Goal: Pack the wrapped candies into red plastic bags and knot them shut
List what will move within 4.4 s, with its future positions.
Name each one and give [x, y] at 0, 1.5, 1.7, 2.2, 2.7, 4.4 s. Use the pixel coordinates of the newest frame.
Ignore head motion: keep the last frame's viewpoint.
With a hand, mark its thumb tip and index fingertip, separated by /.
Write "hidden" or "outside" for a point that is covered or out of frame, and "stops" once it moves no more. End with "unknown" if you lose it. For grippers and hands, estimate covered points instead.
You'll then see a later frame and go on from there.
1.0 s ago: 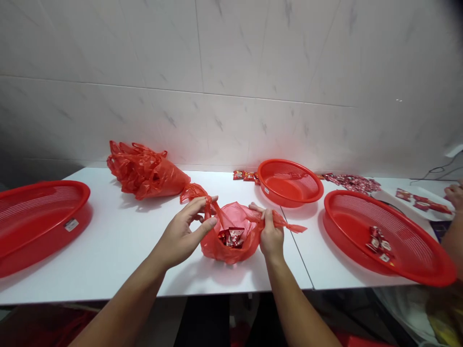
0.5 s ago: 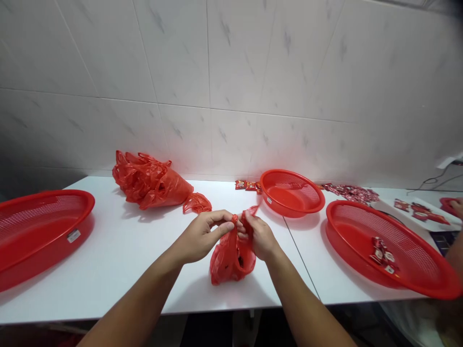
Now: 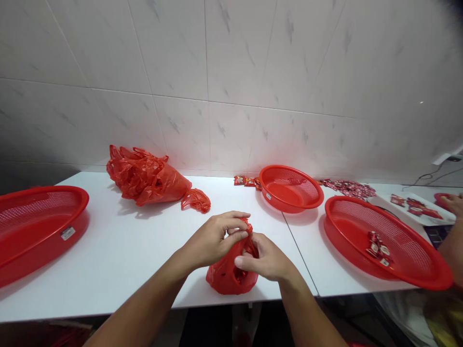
red plastic bag: [231, 270] [242, 263] [244, 266] [236, 260] [236, 259] hidden
left hand: [245, 232]/[250, 241] [245, 270]/[235, 222] [248, 259]/[251, 242] [236, 230]/[246, 231] [229, 233]/[232, 235] [32, 336]/outside
right hand: [235, 262]/[241, 258] [241, 234]/[237, 251] [239, 249]/[238, 248] [245, 240]/[234, 238] [249, 245]/[244, 234] [210, 215]/[210, 214]

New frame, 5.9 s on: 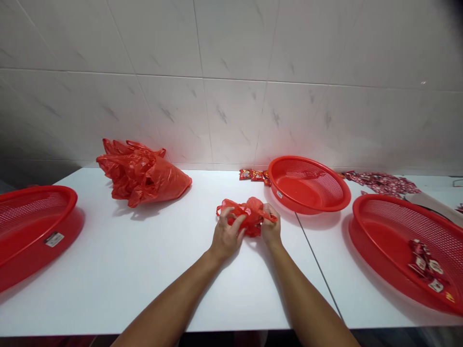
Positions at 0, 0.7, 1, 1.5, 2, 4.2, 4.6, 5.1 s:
red plastic bag: [247, 216] [247, 217] [241, 215] [249, 226] [242, 235] [255, 230] [266, 241] [255, 242]
handful of wrapped candies: hidden hidden hidden hidden hidden [397, 213] [317, 240] [250, 221]
left hand: [242, 228]/[245, 219] [233, 228]/[236, 228] [229, 226]/[232, 228] [247, 240]/[237, 228] [236, 242]/[229, 217] [238, 238]/[234, 218] [248, 246]/[244, 223] [242, 238]/[244, 223]
right hand: [266, 205]/[259, 217] [275, 204]/[277, 206] [265, 215]/[279, 200] [259, 228]/[259, 211] [250, 244]/[254, 212] [396, 198]/[404, 206] [307, 228]/[309, 228] [247, 225]/[251, 219]

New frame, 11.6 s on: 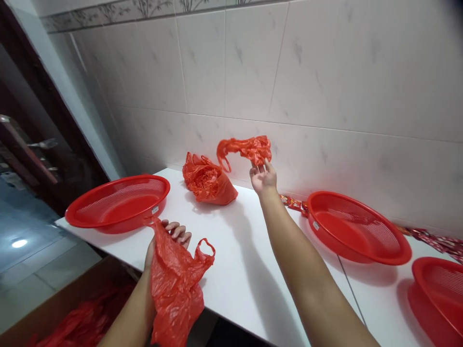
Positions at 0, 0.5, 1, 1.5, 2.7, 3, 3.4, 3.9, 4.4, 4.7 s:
red plastic bag: [176, 284] [208, 261] [288, 235] [332, 266] [300, 273] [308, 275] [305, 284] [289, 298] [268, 276] [273, 262]
red plastic bag: [247, 150] [243, 184] stops
large red plastic colander: [441, 304] [441, 304] [441, 304] [441, 304] [441, 304] outside outside [309, 224] [288, 197] [307, 196]
left hand: [169, 224]/[165, 226] [196, 204]/[197, 207] [261, 228]/[269, 224] [317, 269]/[323, 261] [274, 274]/[286, 260] [283, 269]/[295, 260] [290, 299]/[296, 265] [282, 289]/[289, 263] [248, 272]/[261, 250] [245, 262]/[253, 248]
right hand: [263, 158]/[262, 155] [224, 233]/[223, 234] [347, 223]/[343, 228] [381, 246]/[359, 241] outside outside outside [348, 285]/[330, 276] [308, 248]/[314, 257] [323, 251]/[334, 265]

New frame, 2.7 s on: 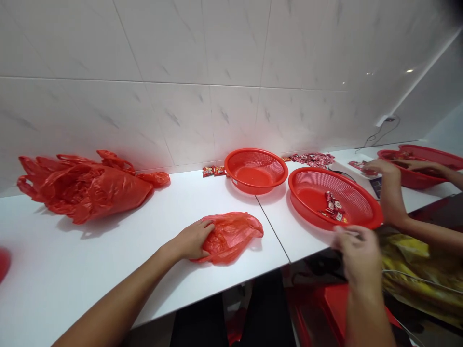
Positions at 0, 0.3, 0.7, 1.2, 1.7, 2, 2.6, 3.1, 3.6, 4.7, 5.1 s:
red plastic bag: [229, 237] [232, 235] [230, 245] [218, 267] [200, 261] [203, 245] [213, 229] [209, 232] [210, 232] [209, 289] [237, 284]
large red plastic colander: [333, 199] [334, 199] [341, 205] [209, 199] [185, 181] [208, 171] [230, 164] [342, 193] [337, 201] stops
left hand: [206, 255]/[216, 234] [211, 246]/[220, 231] [220, 267]/[221, 234] [210, 265]/[213, 237] [178, 273]/[187, 243] [174, 265]/[180, 245] [188, 244]/[191, 227] [174, 228]/[165, 214] [181, 223]/[179, 211] [206, 241]/[205, 244] [240, 258]/[240, 239]
right hand: [334, 232]/[339, 232] [356, 221]/[352, 225] [343, 242]/[335, 235] [248, 228]/[239, 229] [218, 218]/[227, 221] [234, 211]/[243, 217] [255, 201]/[256, 196] [345, 215]/[327, 210] [252, 228]/[254, 224] [202, 220]/[204, 231] [242, 241]/[235, 250]

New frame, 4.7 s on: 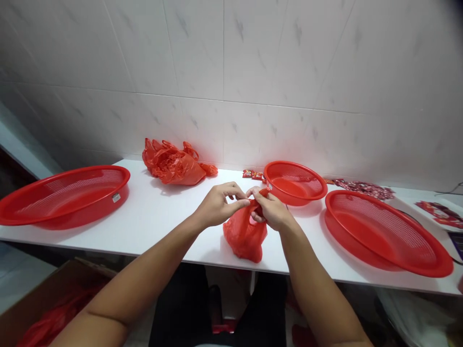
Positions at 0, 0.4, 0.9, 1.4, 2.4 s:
red plastic bag: [245, 233] [263, 243] [256, 259] [241, 247] [246, 219]
left hand: [250, 202]/[248, 205] [269, 225]/[271, 216] [253, 213]/[248, 214] [242, 209]/[242, 217] [244, 227]/[239, 207]
right hand: [251, 188]/[247, 201] [272, 217]/[266, 220] [263, 229]/[252, 229] [245, 219]/[231, 219] [239, 228]/[239, 233]

